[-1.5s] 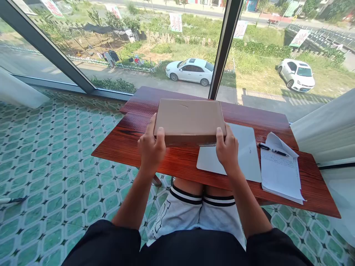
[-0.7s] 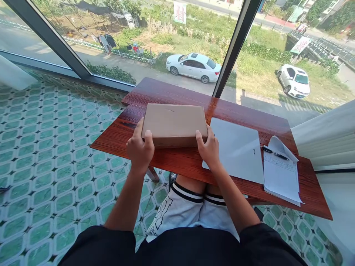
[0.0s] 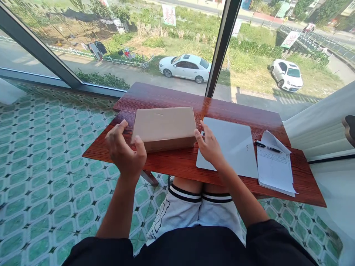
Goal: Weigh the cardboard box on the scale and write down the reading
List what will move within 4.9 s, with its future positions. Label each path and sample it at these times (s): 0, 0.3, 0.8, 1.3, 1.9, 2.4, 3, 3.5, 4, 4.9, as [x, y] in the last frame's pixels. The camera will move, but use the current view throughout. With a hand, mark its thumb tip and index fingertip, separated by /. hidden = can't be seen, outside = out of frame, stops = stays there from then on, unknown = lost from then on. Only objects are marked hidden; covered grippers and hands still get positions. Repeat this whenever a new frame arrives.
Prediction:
black and white pen: [268, 147] [268, 147] [268, 147] [264, 146] [293, 154] [284, 161] [285, 158] stops
left hand: [138, 138]/[128, 121] [188, 145]/[196, 132] [283, 196]/[284, 190] [271, 199]/[279, 197] [270, 201]/[279, 199] [274, 200]/[281, 194] [274, 200]/[276, 193] stops
right hand: [196, 130]/[199, 121] [225, 127]/[220, 121] [274, 135]/[262, 133] [269, 149]/[267, 145] [282, 145]/[288, 150] [264, 152]/[267, 158] stops

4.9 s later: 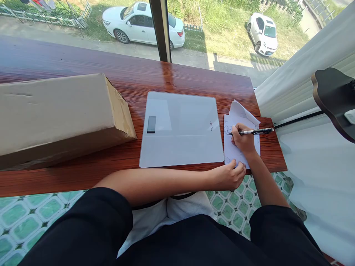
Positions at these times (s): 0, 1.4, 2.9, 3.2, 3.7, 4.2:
black and white pen: [252, 132] [236, 123] stops
left hand: [240, 180]/[244, 170] [237, 179]/[242, 171] [126, 166]/[136, 164] [131, 161]/[142, 155] [131, 167]/[135, 165] outside
right hand: [232, 127]/[236, 136] [246, 127]/[246, 119] [240, 124]/[240, 131] [239, 126]/[240, 131] [238, 127]/[241, 132] [188, 118]/[190, 111]

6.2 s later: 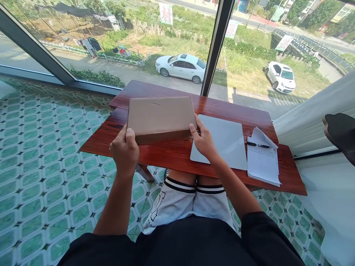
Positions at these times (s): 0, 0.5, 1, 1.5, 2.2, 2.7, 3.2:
brown cardboard box: [162, 119] [189, 117] [218, 120] [232, 126] [232, 130] stops
left hand: [128, 130]/[130, 124] [157, 125]/[160, 122] [190, 123]/[190, 119] [205, 127]/[204, 123] [210, 130]/[209, 127] [210, 130]/[209, 130] unknown
right hand: [190, 124]/[193, 112] [219, 126]/[220, 113] [248, 131]/[247, 120] [260, 137]/[257, 127] [258, 139]/[258, 130] [259, 139]/[256, 130] [259, 139]/[254, 131]

